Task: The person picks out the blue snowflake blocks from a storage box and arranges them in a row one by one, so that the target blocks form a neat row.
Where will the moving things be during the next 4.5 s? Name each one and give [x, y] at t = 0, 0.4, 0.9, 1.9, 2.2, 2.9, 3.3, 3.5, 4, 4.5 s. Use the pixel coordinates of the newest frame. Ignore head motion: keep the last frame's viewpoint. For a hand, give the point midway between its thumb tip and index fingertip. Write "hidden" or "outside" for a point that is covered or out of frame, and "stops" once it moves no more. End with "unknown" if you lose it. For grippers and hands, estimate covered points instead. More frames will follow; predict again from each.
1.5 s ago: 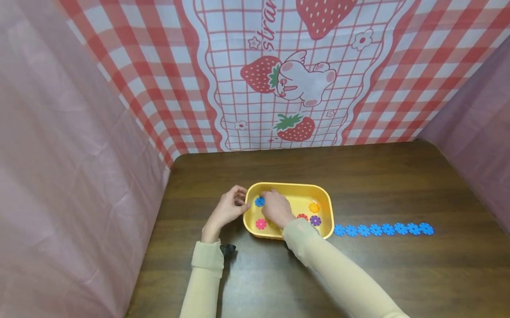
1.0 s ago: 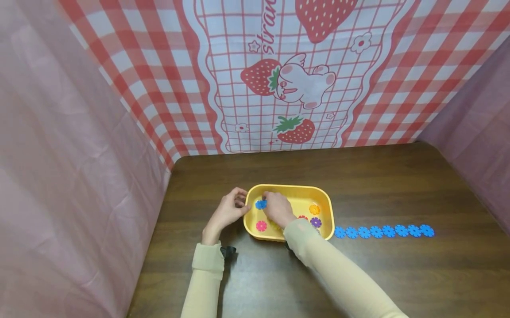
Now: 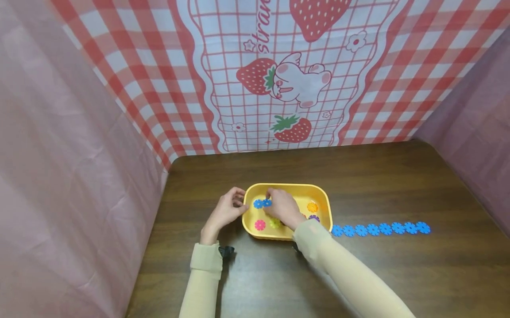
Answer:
blue snowflake block: [267, 203] [276, 202] [309, 195] [388, 202] [404, 206] [432, 217] [437, 223] stops
right hand: [270, 203] [279, 203] [312, 196] [387, 201] [404, 205] [432, 217] [438, 222] stops

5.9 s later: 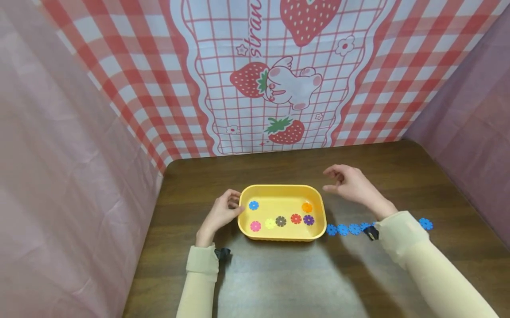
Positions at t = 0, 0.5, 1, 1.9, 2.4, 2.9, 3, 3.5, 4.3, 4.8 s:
blue snowflake block: [253, 206] [253, 206] [253, 206] [252, 205] [253, 206] [255, 202] [256, 200] [273, 192] [315, 191] [351, 189]
right hand: [328, 181] [291, 186] [264, 197] [256, 205] [259, 207] [260, 203] [261, 201] [273, 194] [316, 193] [350, 191]

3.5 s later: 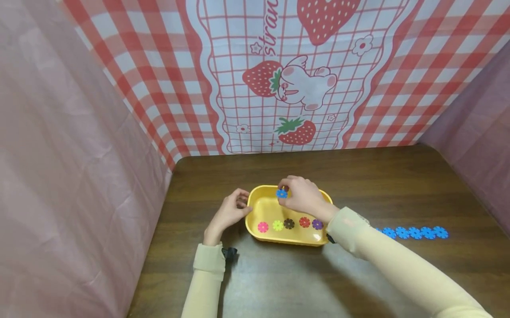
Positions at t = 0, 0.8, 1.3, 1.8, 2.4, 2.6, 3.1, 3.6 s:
blue snowflake block: [282, 193] [326, 194] [364, 193] [398, 196] [437, 205] [443, 212] [453, 224] hidden
right hand: [283, 195] [327, 196] [363, 195] [398, 196] [436, 205] [443, 212] [454, 222] unknown

